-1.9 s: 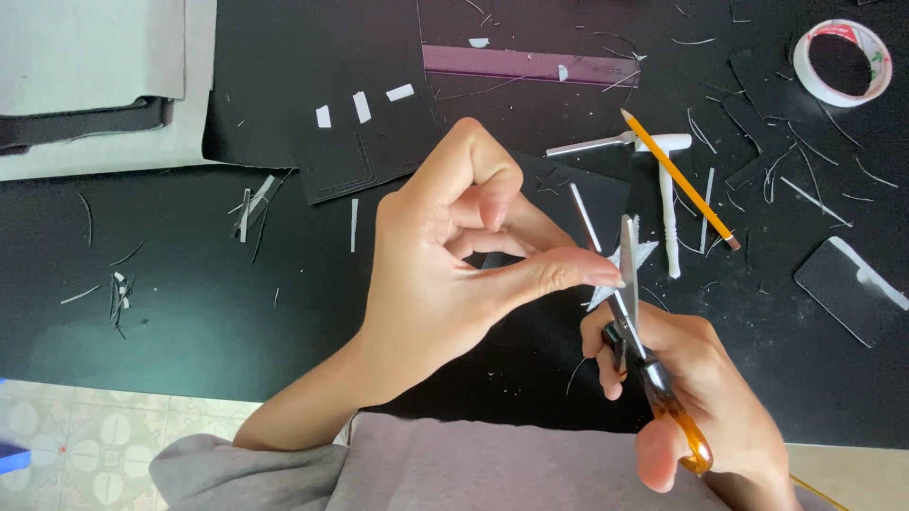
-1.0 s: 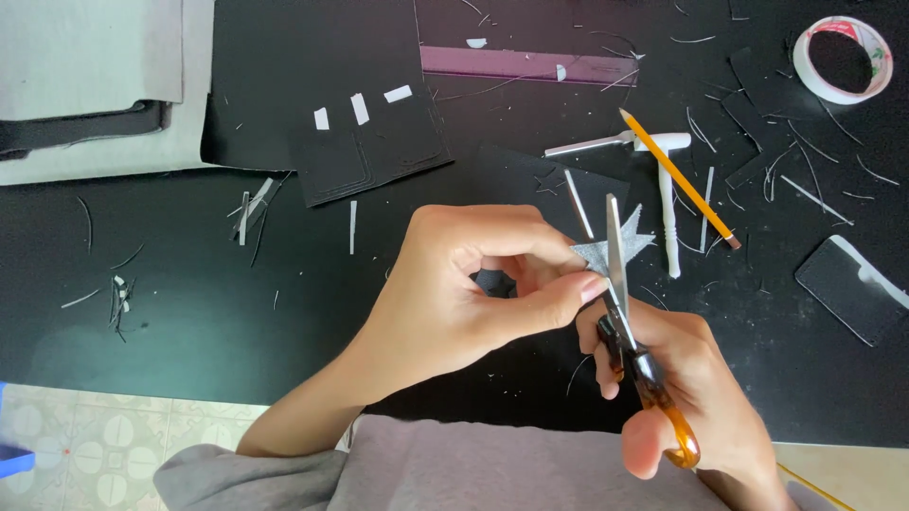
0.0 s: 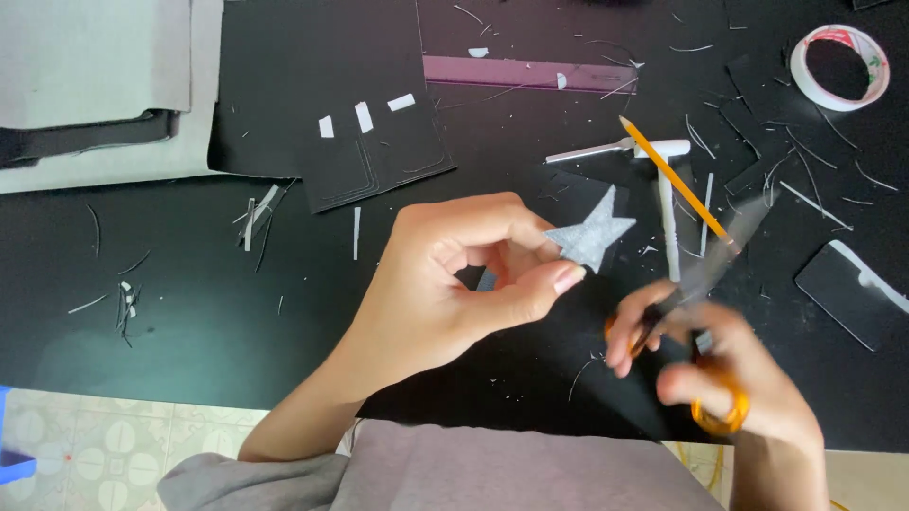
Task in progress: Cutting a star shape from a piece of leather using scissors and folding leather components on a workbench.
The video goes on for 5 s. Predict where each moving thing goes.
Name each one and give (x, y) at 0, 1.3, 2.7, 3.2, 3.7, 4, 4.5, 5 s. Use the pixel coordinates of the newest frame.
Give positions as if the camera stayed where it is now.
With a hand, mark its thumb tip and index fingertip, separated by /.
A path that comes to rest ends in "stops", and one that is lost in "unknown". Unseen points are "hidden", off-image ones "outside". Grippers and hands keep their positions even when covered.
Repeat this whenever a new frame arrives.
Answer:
orange-handled scissors: (693, 298) (752, 185) (760, 208) (777, 229) (703, 204) (616, 227) (577, 240) (699, 204)
leather star with grey backing: (591, 234) (608, 219) (613, 236) (582, 266) (515, 283) (516, 289) (527, 278) (565, 242)
left hand: (573, 277)/(563, 278) (545, 271)/(556, 242) (520, 241)/(531, 239) (544, 249)/(562, 255) (515, 296)/(512, 264) (513, 303)/(505, 284) (511, 284)/(522, 283) (545, 271)/(543, 248)
right hand: (665, 385)/(616, 353) (616, 230)/(654, 195) (610, 252)/(663, 213) (623, 235)/(674, 218) (618, 237)/(644, 224) (564, 275)/(588, 257) (534, 289)/(549, 262) (578, 249)/(622, 232)

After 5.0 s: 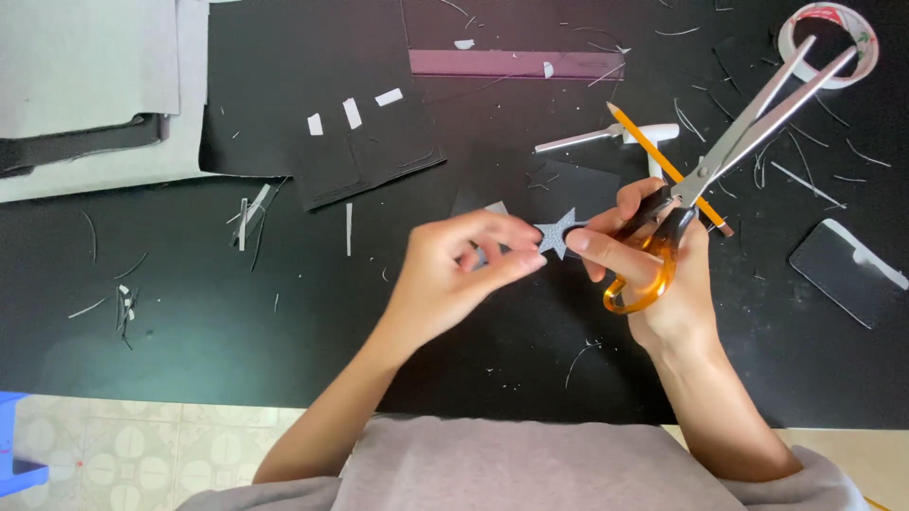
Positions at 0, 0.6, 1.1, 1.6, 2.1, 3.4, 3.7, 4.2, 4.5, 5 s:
orange-handled scissors: (689, 192) (694, 186) (690, 175) (606, 141) (612, 159) (650, 150) (627, 168) (666, 146) (665, 143) (739, 147)
leather star with grey backing: (557, 234) (560, 219) (557, 219) (543, 196) (537, 197) (549, 207) (558, 213) (572, 221) stops
leather scrap strip with star cutouts: (500, 267) (500, 267) (500, 267) (506, 276) (472, 291) stops
small white leather offcut: (496, 209) (496, 209) (496, 209) (496, 209) (499, 210) (430, 248) stops
left hand: (537, 263)/(534, 240) (510, 214)/(525, 212) (534, 233)/(537, 222) (501, 317)/(513, 292) (504, 217)/(498, 187) (543, 249)/(539, 200) (554, 262)/(553, 217) (531, 224)/(528, 189) (518, 234)/(520, 208) (522, 205)/(523, 180)
right hand: (570, 240)/(614, 222) (583, 224)/(620, 202) (576, 211)/(625, 198) (566, 189)/(589, 170) (584, 201)/(606, 181) (607, 191)/(628, 173) (600, 205)/(618, 193) (629, 188)/(654, 176) (637, 188)/(653, 161) (732, 196)/(763, 156)

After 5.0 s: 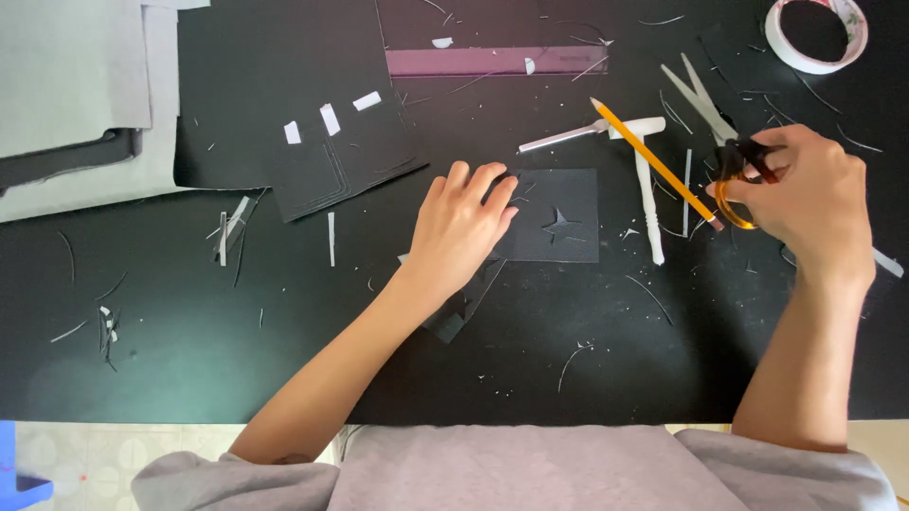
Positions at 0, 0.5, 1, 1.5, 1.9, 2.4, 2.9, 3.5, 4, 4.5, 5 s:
leather star with grey backing: (560, 221) (560, 221) (560, 221) (556, 226) (552, 230) (472, 223) (472, 220) (478, 226) stops
black leather star: (521, 187) (522, 187) (451, 195) (473, 192) (470, 196) (460, 193) (459, 194) stops
left hand: (509, 205)/(508, 181) (509, 218)/(521, 196) (439, 206)/(444, 207) (455, 217)/(469, 208) (433, 211)/(448, 208) (433, 204)/(448, 202) (428, 229)/(450, 231) (416, 213)/(443, 193) (425, 218)/(452, 188) (426, 223)/(455, 200) (438, 240)/(472, 234)
right hand: (722, 189)/(753, 146) (725, 189)/(758, 146) (701, 164)/(730, 128) (572, 235)/(568, 213) (572, 237)/(563, 216) (488, 219)/(481, 211) (496, 199)/(476, 195) (531, 211)/(499, 225) (532, 193)/(494, 213) (498, 223)/(487, 221) (502, 216)/(490, 209)

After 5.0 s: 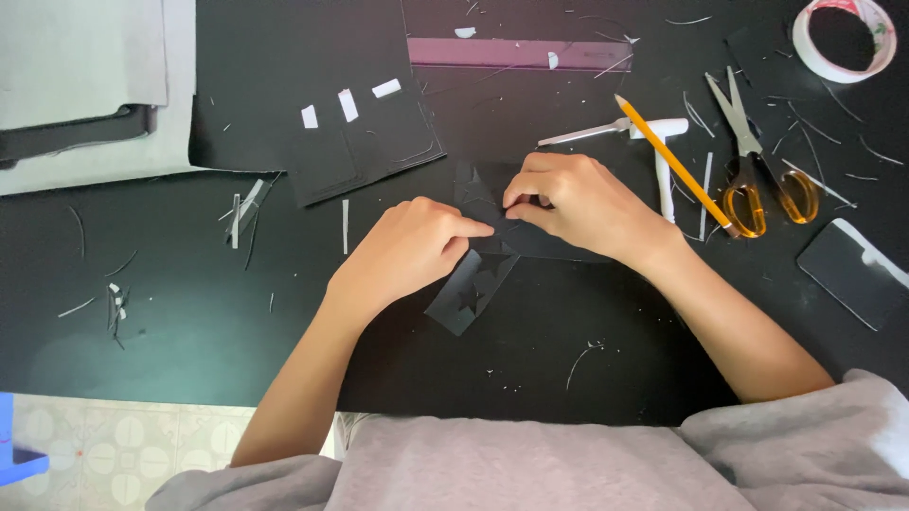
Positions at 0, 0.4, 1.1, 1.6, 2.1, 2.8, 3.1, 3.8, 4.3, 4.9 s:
leather scrap strip with star cutouts: (470, 291) (470, 291) (470, 291) (461, 300) (423, 303) stops
left hand: (454, 233)/(489, 230) (436, 219)/(470, 216) (448, 228)/(482, 222) (447, 280)/(481, 282) (424, 221)/(455, 216) (435, 223)/(472, 197) (435, 223)/(472, 199) (417, 205)/(454, 177) (429, 202)/(466, 160) (423, 193)/(449, 165)
right hand: (519, 212)/(508, 205) (534, 202)/(518, 202) (540, 213)/(521, 219) (557, 199)/(534, 203) (552, 203)/(528, 204) (549, 224)/(517, 226) (549, 225)/(516, 228) (578, 179)/(546, 178) (573, 190)/(548, 180) (530, 227)/(506, 215)

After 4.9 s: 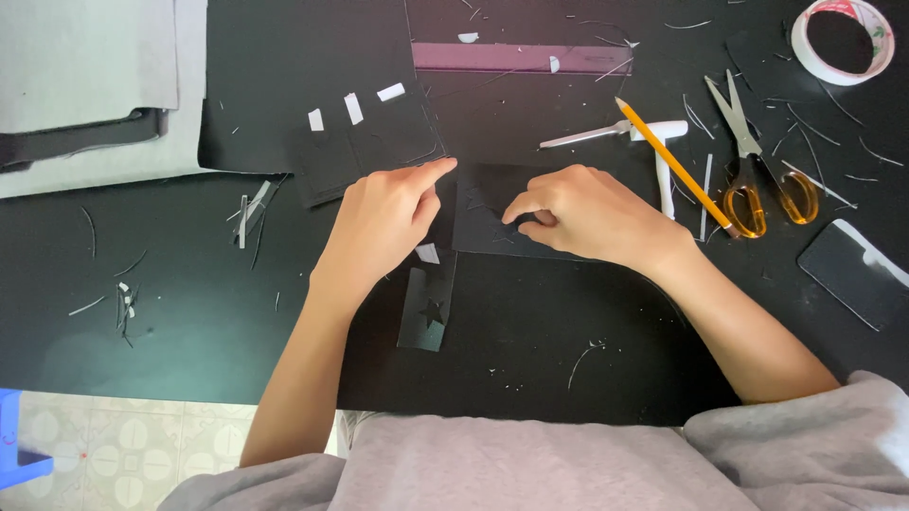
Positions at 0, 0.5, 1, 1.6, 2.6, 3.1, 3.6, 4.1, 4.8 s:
left hand: (427, 193)/(453, 165) (428, 194)/(452, 165) (424, 192)/(453, 164) (423, 194)/(451, 166) (423, 192)/(452, 168) (435, 209)/(475, 192) (460, 231)/(493, 229) (450, 229)/(494, 232) (489, 220)/(497, 175)
right hand: (532, 226)/(508, 215) (541, 242)/(508, 225) (532, 225)/(518, 218) (528, 239)/(516, 229) (531, 229)/(503, 214) (558, 187)/(533, 174) (571, 176)/(548, 161) (583, 160)/(563, 150) (587, 239)/(593, 175)

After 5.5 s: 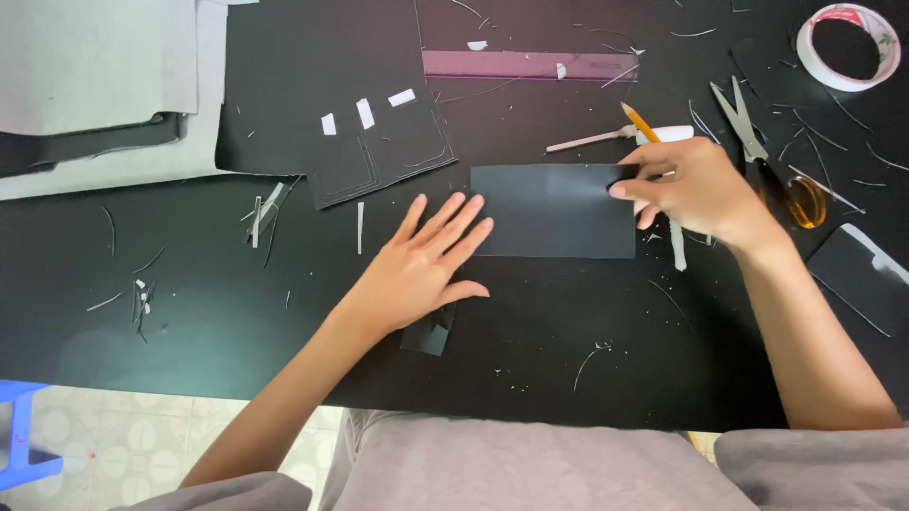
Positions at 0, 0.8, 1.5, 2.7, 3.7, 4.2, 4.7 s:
black leather rectangle: (552, 212) (590, 210) (568, 209) (555, 231) (567, 233) (556, 214) (555, 244)
left hand: (487, 289)/(489, 222) (563, 214)/(531, 143) (544, 210)/(538, 182) (526, 208)/(525, 199) (542, 255)/(538, 258) (544, 224)/(541, 204) (529, 226)/(528, 214)
right hand: (615, 188)/(617, 174) (646, 181)/(627, 174) (591, 194)/(592, 175) (594, 201)/(586, 201) (585, 205)/(589, 218) (574, 203)/(569, 191) (571, 219)/(568, 205)

